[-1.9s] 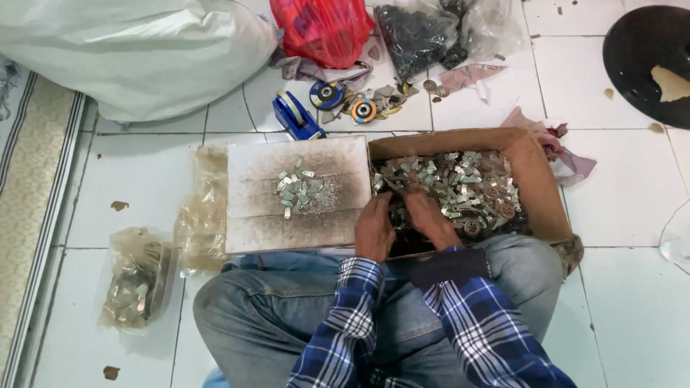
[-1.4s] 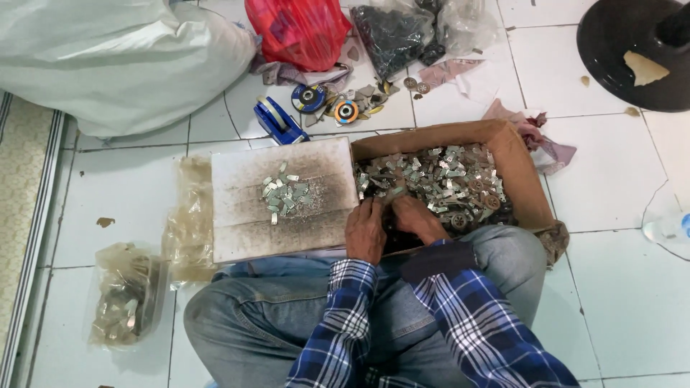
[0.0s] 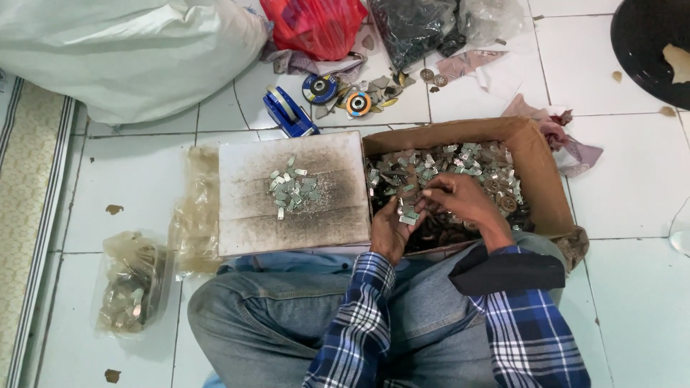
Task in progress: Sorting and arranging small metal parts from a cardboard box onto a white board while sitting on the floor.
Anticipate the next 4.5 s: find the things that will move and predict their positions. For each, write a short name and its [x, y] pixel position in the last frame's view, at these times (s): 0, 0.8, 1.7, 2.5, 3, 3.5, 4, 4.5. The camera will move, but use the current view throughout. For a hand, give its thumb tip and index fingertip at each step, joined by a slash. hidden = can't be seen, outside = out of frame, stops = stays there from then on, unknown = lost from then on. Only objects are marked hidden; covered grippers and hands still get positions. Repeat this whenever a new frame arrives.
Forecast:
handful of small silver metal parts: [408, 214] [411, 212] [413, 215] [421, 209] [416, 206] [417, 210] [415, 215] [417, 209]
left hand: [392, 196]/[407, 191] [404, 202]/[412, 193] [408, 204]/[413, 196] [417, 202]/[414, 199] [415, 202]/[413, 193] [419, 208]/[416, 196] [413, 207]/[414, 198] [412, 206]/[414, 197]
right hand: [426, 193]/[424, 190] [453, 198]/[454, 191] [440, 209]/[442, 205] [418, 209]/[419, 204] [427, 201]/[427, 195] [432, 190]/[432, 191] [438, 189]/[437, 187] [428, 200]/[424, 199]

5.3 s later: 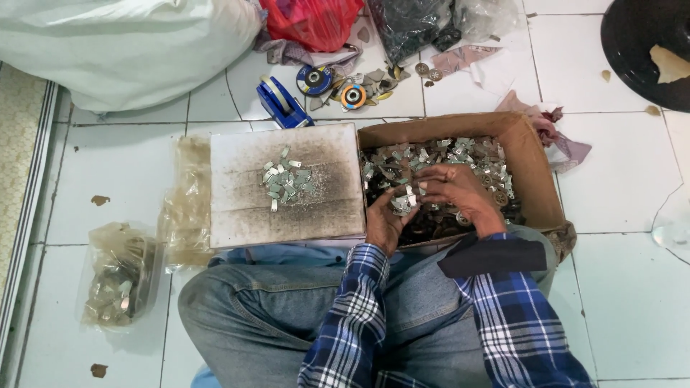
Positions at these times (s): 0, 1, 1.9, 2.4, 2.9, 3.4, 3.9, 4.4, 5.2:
handful of small silver metal parts: [404, 202] [407, 201] [278, 177] [272, 170] hidden hidden hidden hidden hidden
left hand: [389, 190]/[399, 187] [399, 194]/[404, 186] [257, 159]/[275, 161] [283, 165]/[276, 149] [392, 210]/[395, 187] [396, 208]/[398, 191] [398, 201]/[395, 180] [401, 171]/[396, 168] [391, 166]/[391, 166]
right hand: [419, 188]/[417, 175] [413, 201]/[408, 180] [288, 181]/[277, 168] [366, 158]/[363, 149] [424, 189]/[427, 186] [417, 188]/[413, 183] [411, 191]/[404, 183] [402, 178]/[399, 168] [407, 169]/[405, 159]

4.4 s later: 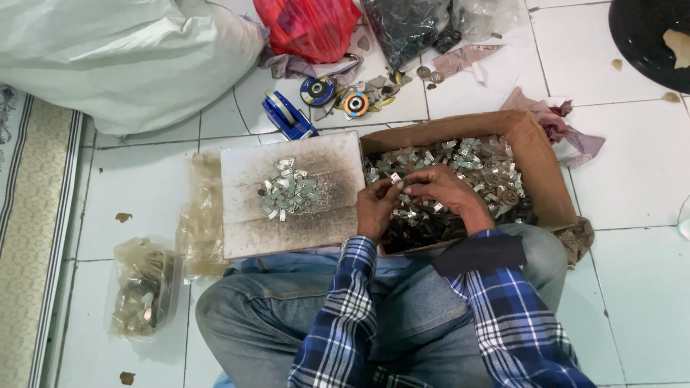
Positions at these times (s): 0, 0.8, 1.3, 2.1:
right hand: [404, 192]/[401, 182] [408, 183]/[406, 173] [404, 189]/[401, 177] [406, 209]/[407, 211]

